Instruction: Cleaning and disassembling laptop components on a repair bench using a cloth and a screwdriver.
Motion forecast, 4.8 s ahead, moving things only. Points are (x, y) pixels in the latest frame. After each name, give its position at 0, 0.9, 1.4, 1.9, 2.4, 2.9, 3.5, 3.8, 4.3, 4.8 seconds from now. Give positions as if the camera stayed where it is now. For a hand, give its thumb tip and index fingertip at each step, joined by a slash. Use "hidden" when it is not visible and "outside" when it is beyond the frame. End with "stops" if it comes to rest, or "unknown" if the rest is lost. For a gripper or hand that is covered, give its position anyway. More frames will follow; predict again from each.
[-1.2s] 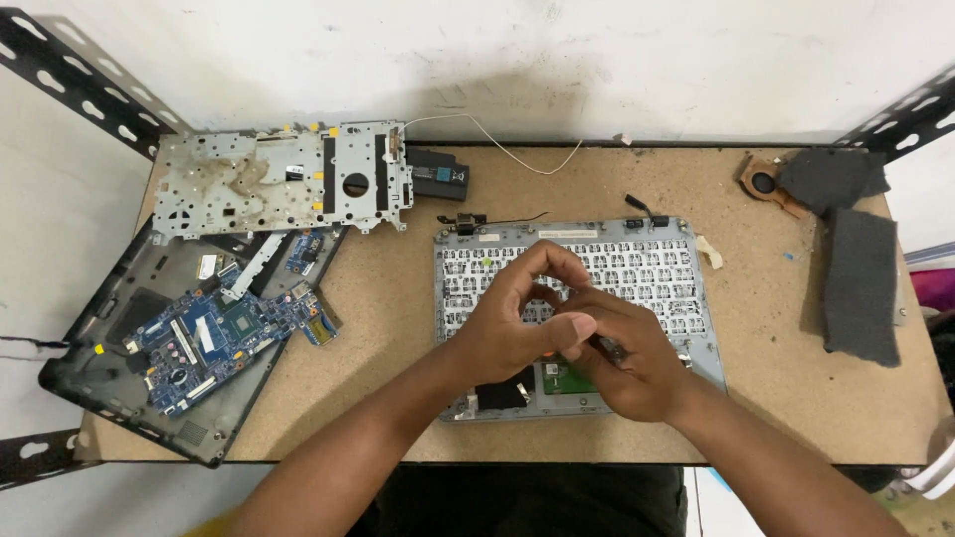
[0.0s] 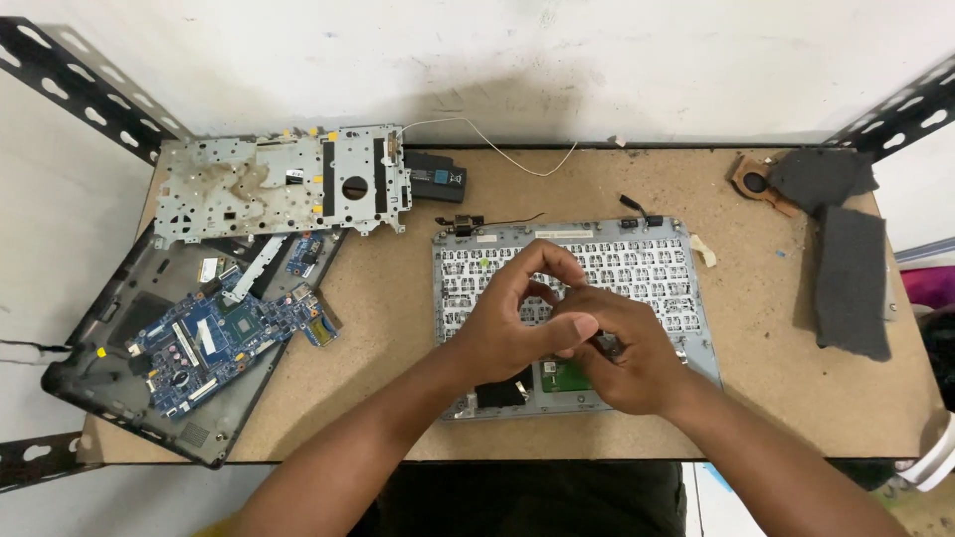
right hand: (554, 337)/(544, 334) (555, 345)/(549, 333) (553, 353)/(557, 334) (564, 334)/(550, 338) (553, 338)/(559, 333) (559, 349)/(558, 331) (558, 350)/(553, 328) (558, 347)/(550, 333) (558, 348)/(558, 338) (549, 356)/(547, 327)

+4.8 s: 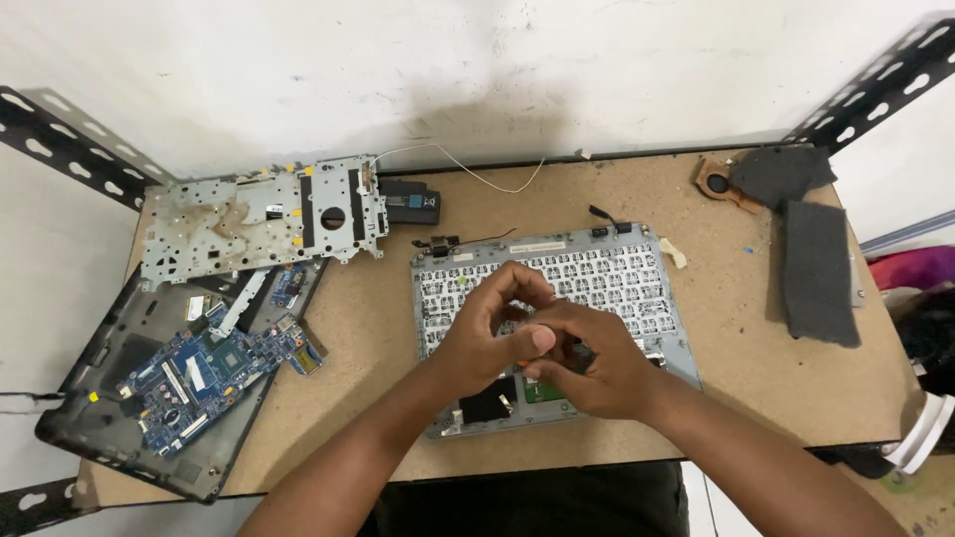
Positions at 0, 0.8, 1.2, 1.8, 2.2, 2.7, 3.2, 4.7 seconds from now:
orange and black screwdriver: (533, 357) (539, 354) (538, 355) (535, 352) (534, 353) (533, 353) (542, 346) (561, 310)
left hand: (553, 336)/(551, 292) (557, 333)/(555, 294) (557, 337)/(556, 294) (554, 338)/(553, 294) (552, 334)/(551, 292) (553, 331)/(557, 294) (551, 331)/(555, 291) (527, 366)/(515, 360)
right hand: (522, 365)/(519, 337) (525, 357)/(522, 339) (518, 363)/(518, 341) (525, 367)/(521, 347) (526, 348)/(520, 349) (528, 354)/(523, 349) (527, 357)/(524, 347) (552, 335)/(558, 290)

